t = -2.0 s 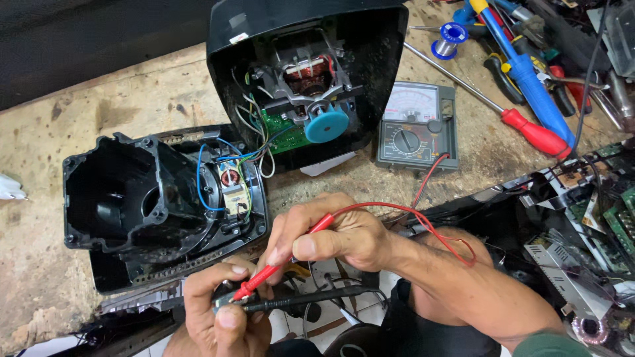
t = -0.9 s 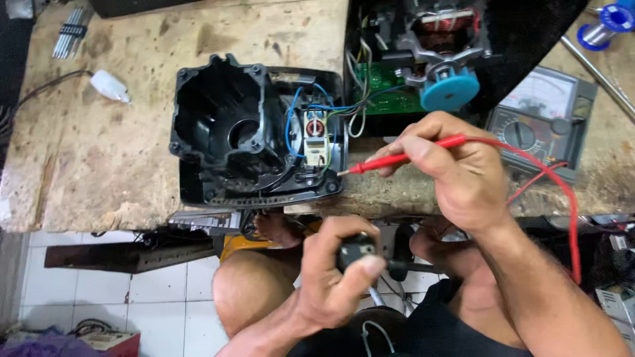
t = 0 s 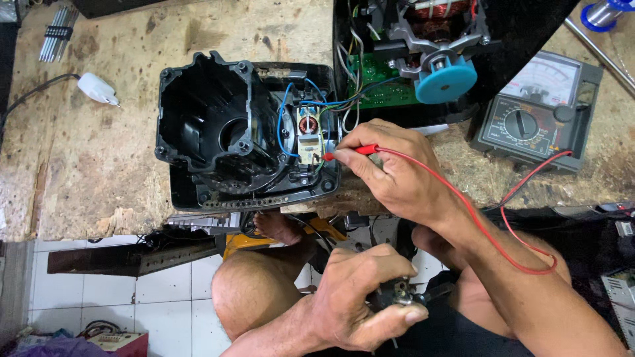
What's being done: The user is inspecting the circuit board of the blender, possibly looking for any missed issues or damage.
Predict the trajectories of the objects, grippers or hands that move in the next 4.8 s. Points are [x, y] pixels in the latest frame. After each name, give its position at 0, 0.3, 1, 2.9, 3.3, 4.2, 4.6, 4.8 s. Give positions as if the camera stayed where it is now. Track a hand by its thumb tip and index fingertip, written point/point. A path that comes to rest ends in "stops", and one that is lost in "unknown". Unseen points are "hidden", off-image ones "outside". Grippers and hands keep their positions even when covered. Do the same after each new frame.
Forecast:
red multimeter probe: [351, 152] [365, 149] [364, 148] [337, 111] [343, 115] [348, 145] [348, 134] [349, 131]
black multimeter probe: [436, 293] [455, 297] [449, 296] hidden hidden hidden hidden hidden
left hand: [420, 312]/[412, 272] [432, 315]/[419, 272] [422, 311]/[413, 272] [535, 248]/[547, 253] [520, 228]/[538, 238] [504, 230]/[527, 243] [512, 230]/[542, 248] [510, 229]/[542, 246]
right hand: [338, 151]/[342, 156] [348, 150]/[348, 153] [348, 154]/[350, 155] [338, 117]/[335, 112] [343, 120]/[340, 114] [357, 127]/[353, 119] [358, 134]/[354, 126] [357, 133]/[354, 126]

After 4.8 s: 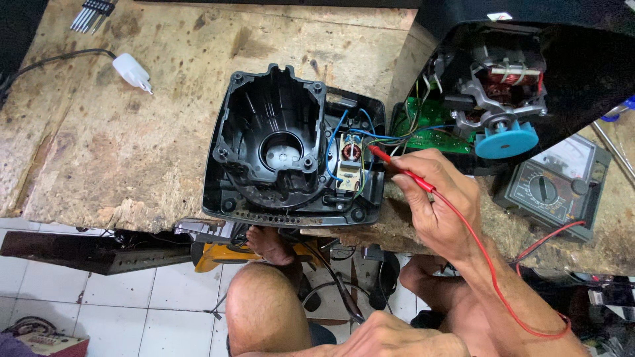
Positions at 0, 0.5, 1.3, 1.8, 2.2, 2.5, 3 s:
red multimeter probe: [401, 169] [403, 169] [408, 165] [439, 197] [442, 263] [447, 276] [470, 219]
black power plug: hidden hidden hidden hidden [402, 309] [413, 295] [414, 261]
black multimeter probe: hidden hidden hidden hidden [438, 312] [442, 296] [459, 234]
left hand: [544, 290]/[571, 312] [533, 279]/[564, 303] [526, 275]/[570, 304] [447, 354]/[456, 353] [438, 326]/[418, 279] [443, 307]/[429, 265] [441, 281]/[413, 230]
right hand: [410, 173]/[406, 165] [415, 176]/[411, 168] [412, 177]/[408, 167] [442, 218]/[426, 205] [446, 310]/[432, 277] [441, 312]/[434, 296] [455, 243]/[453, 224]

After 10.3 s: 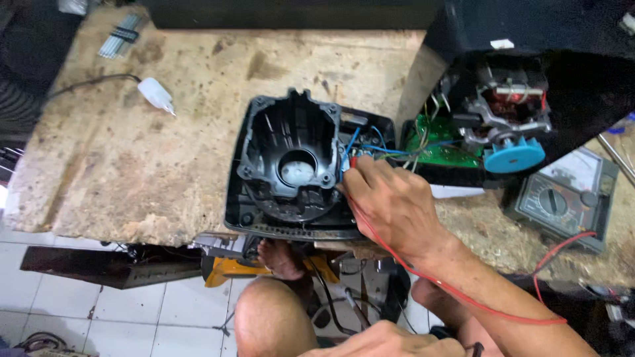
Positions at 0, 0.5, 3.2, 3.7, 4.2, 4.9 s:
red multimeter probe: [352, 171] [356, 170] [357, 171] [363, 173] [359, 175] [367, 172]
right hand: [347, 184]/[357, 190] [350, 182]/[360, 188] [358, 191]/[358, 194] [365, 193]/[357, 194] [354, 191]/[365, 203] [370, 179]/[366, 170]

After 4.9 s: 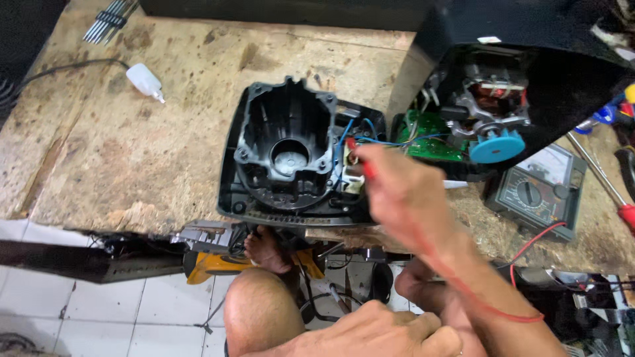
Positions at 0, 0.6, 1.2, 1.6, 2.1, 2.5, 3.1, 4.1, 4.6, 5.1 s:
red multimeter probe: [361, 161] [362, 145] [341, 159] [337, 160] [355, 167] [473, 168] [407, 202] [395, 174] [382, 176] [383, 169]
black power plug: hidden hidden outside outside outside [433, 355] hidden hidden hidden hidden
left hand: [435, 350]/outside outside/[427, 354] outside outside/[415, 353] outside outside/[429, 337] [447, 351]/[434, 342] [444, 356]/[430, 343] [432, 350]/[426, 344] outside/[420, 341]
right hand: [364, 167]/[361, 158] [350, 145]/[365, 147] [350, 158]/[353, 164] [349, 157]/[350, 163] [359, 166]/[353, 160] [471, 173]/[462, 161] [401, 215]/[394, 196] [391, 179]/[385, 165] [379, 183]/[378, 171] [384, 182]/[383, 174]

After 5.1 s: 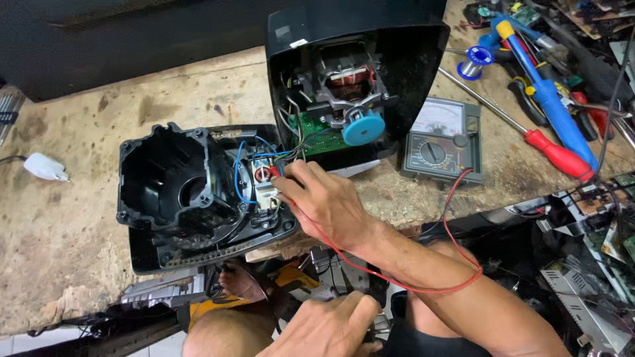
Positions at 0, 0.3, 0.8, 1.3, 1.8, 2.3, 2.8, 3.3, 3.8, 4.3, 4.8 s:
left hand: [377, 342]/[362, 325] [378, 342]/[365, 324] [389, 334]/[368, 319] [379, 339]/[374, 316] [379, 336]/[371, 314] [377, 325]/[371, 316] [380, 325]/[375, 312] [376, 325]/[374, 313] [379, 329]/[374, 313] stops

